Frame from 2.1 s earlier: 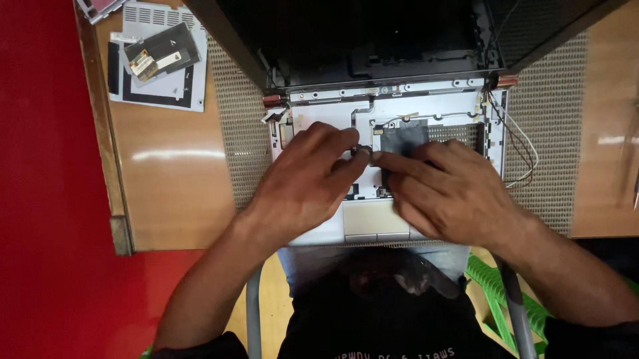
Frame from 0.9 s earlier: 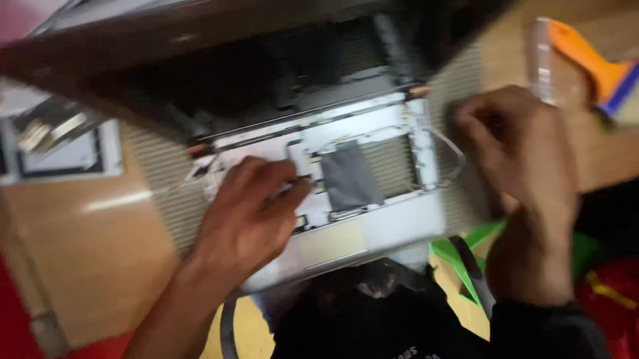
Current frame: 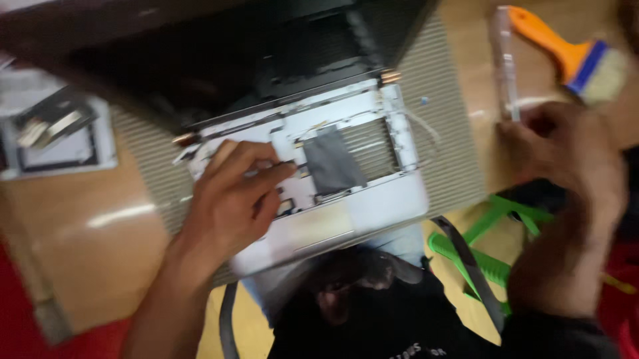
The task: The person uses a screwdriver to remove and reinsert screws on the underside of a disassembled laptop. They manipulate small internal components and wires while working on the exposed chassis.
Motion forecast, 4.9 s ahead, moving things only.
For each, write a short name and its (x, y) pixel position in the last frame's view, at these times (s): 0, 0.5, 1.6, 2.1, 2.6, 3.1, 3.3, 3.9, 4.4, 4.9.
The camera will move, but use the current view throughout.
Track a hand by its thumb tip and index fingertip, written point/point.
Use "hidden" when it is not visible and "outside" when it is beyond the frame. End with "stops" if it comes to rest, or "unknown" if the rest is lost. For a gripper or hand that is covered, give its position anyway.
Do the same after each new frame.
clear-handled screwdriver: (510, 85) (474, 189) (369, 202) (366, 214) (363, 211) (365, 214) (364, 215) (350, 231) (347, 236) (352, 238)
black ribbon cable: (275, 143) (271, 138) stops
left hand: (272, 179)/(295, 168) (264, 181)/(288, 170) (258, 178)/(279, 160) (259, 181)/(280, 162) (260, 173)/(277, 164) (262, 170)/(278, 161) (273, 174)/(282, 162) (269, 176)/(280, 163) (264, 184)/(278, 168) (275, 182)/(280, 164)
right hand: (506, 124)/(515, 133) (386, 181)/(391, 180) (310, 181)/(310, 173) (308, 189)/(312, 179) (308, 183)/(308, 176) (308, 185)/(309, 179) (308, 185)/(311, 179) (302, 186)/(304, 179) (305, 191)/(303, 176) (308, 188)/(307, 174)

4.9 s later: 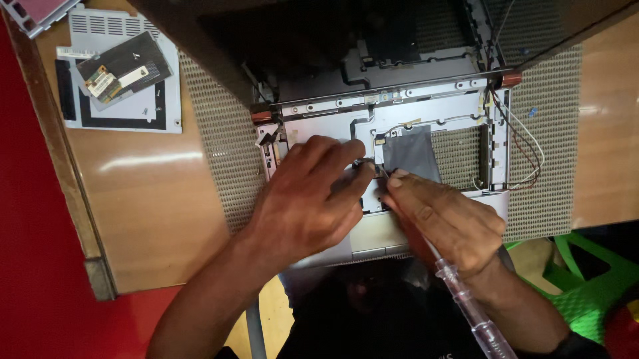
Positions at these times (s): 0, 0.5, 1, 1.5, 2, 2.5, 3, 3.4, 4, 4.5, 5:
clear-handled screwdriver: (448, 274) (451, 272) (465, 277) (456, 275) (447, 269) outside (574, 114) (584, 115) stops
thin white wire: (541, 155) (541, 155) (541, 155) (541, 155) (541, 155) (541, 155) (541, 155) (541, 155) (531, 166) (536, 160) (541, 162)
left hand: (349, 183)/(364, 167) (351, 183)/(366, 166) (340, 184)/(364, 163) (334, 180)/(350, 174) (325, 171)/(347, 162) (330, 182)/(354, 164) (425, 274)/(402, 234) (467, 263)/(448, 226) (491, 254)/(465, 197) (480, 250)/(458, 193) (484, 246)/(459, 193)
right hand: (385, 196)/(392, 184) (382, 197)/(392, 185) (390, 194)/(395, 192) (380, 197)/(388, 191) (369, 195)/(374, 194) (602, 228)/(560, 218) (543, 168)/(564, 198) (548, 205)/(566, 196) (523, 196)/(524, 182) (518, 189)/(528, 186) (517, 205)/(527, 191)

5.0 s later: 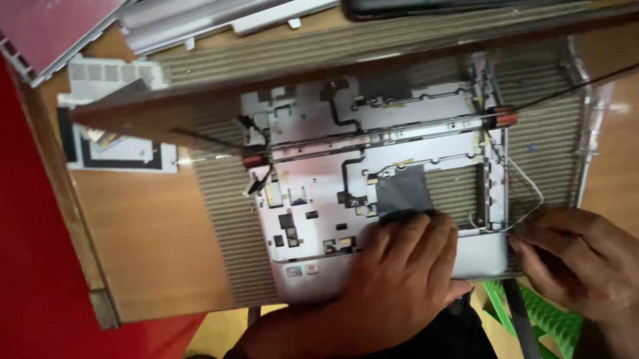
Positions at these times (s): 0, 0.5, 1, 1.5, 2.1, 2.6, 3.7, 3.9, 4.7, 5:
thin white wire: (540, 196) (539, 197) (540, 198) (543, 193) (540, 191) (542, 194) (541, 199) (544, 203) (525, 183) (523, 184)
left hand: (478, 287)/(452, 232) (479, 286)/(452, 232) (474, 278)/(454, 229) (472, 277)/(455, 228) (464, 278)/(455, 226) (465, 280)/(456, 228) (477, 283)/(454, 228) (498, 284)/(462, 223) (498, 268)/(486, 224) (493, 271)/(484, 224)
right hand: (515, 240)/(525, 227) (511, 237)/(519, 229) (512, 240)/(519, 232) (506, 234)/(512, 234) (503, 242)/(512, 240) (509, 252)/(508, 241) (509, 246)/(514, 234) (511, 241)/(515, 229) (519, 236)/(511, 220) (513, 231)/(517, 231)

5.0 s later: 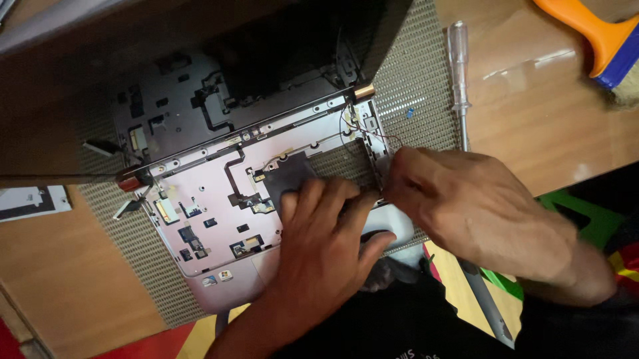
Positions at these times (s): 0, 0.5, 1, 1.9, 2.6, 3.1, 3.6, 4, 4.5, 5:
thin white wire: (401, 151) (396, 153) (392, 155) hidden hidden hidden (401, 148) (375, 196) (373, 222) (385, 220)
thin black wire: (395, 139) (381, 147) (394, 136) (397, 134) (388, 145) (389, 151) (394, 139) (382, 170) (375, 217) (376, 181)
left hand: (395, 241)/(375, 197) (394, 238)/(369, 204) (386, 257)/(370, 207) (382, 257)/(368, 214) (379, 256)/(365, 217) (383, 259)/(366, 215) (382, 260)/(372, 207) (360, 258)/(321, 201) (263, 248)/(267, 241) (391, 262)/(386, 265)
right hand: (398, 198)/(404, 197) (408, 199)/(402, 198) (419, 180)/(396, 193) (399, 219)/(405, 212) (390, 201)/(404, 189) (387, 211)/(394, 208) (406, 199)/(396, 182) (364, 260)/(361, 236) (332, 179)/(323, 135) (391, 223)/(399, 175)

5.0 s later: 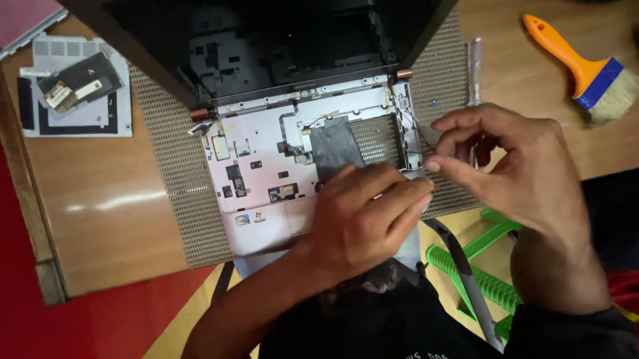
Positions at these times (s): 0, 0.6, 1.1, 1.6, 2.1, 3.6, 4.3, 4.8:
thin white wire: (431, 145) (451, 134) (429, 131) (436, 112) (424, 116) hidden hidden (442, 132)
thin black wire: (419, 127) (421, 113) (386, 112) (366, 96) (396, 111) (385, 108) (381, 108) (386, 107)
left hand: (427, 189)/(427, 185) (405, 161)/(416, 117) (372, 133)/(373, 125) (339, 122)/(352, 99) (386, 135)/(395, 113) (349, 123)/(366, 114) (343, 119)/(364, 110) (341, 118)/(365, 110)
right hand: (424, 169)/(435, 130) (441, 121)/(423, 115) (421, 138)/(416, 122) (432, 114)/(442, 74) (420, 119)/(427, 101) (413, 111)/(395, 97) (411, 121)/(396, 95) (465, 163)/(484, 177)

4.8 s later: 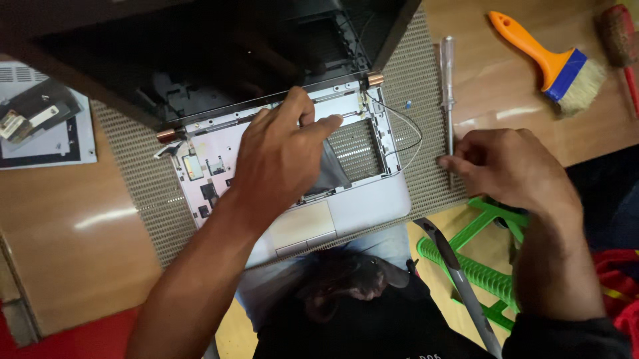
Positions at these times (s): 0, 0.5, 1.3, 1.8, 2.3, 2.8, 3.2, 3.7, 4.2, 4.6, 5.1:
clear-handled screwdriver: (448, 103) (506, 142) (421, 160) (428, 145) (441, 145) (415, 140) (414, 134) (404, 109) (391, 177) (387, 147) (377, 144)
thin black wire: (359, 114) (353, 115) (349, 115) (347, 113) (347, 111) (335, 118) (335, 117) (331, 120) (325, 122) (314, 122) (309, 126)
left hand: (314, 127)/(338, 118) (313, 132)/(338, 118) (308, 133)/(335, 117) (333, 125)/(318, 116) (331, 114)/(316, 111) (297, 130)/(303, 142) (291, 133)/(295, 149) (287, 130)/(292, 149) (301, 117)/(290, 128) (275, 126)/(279, 145) (292, 132)/(278, 136)
right hand: (443, 162)/(463, 174) (402, 131)/(410, 121) (369, 126)/(373, 124) (371, 120)/(375, 121) (377, 114)/(381, 119) (352, 124)/(356, 124) (350, 124)/(355, 123) (347, 116)/(352, 120) (342, 135)/(354, 133) (326, 125)/(334, 125) (318, 134)/(324, 129)

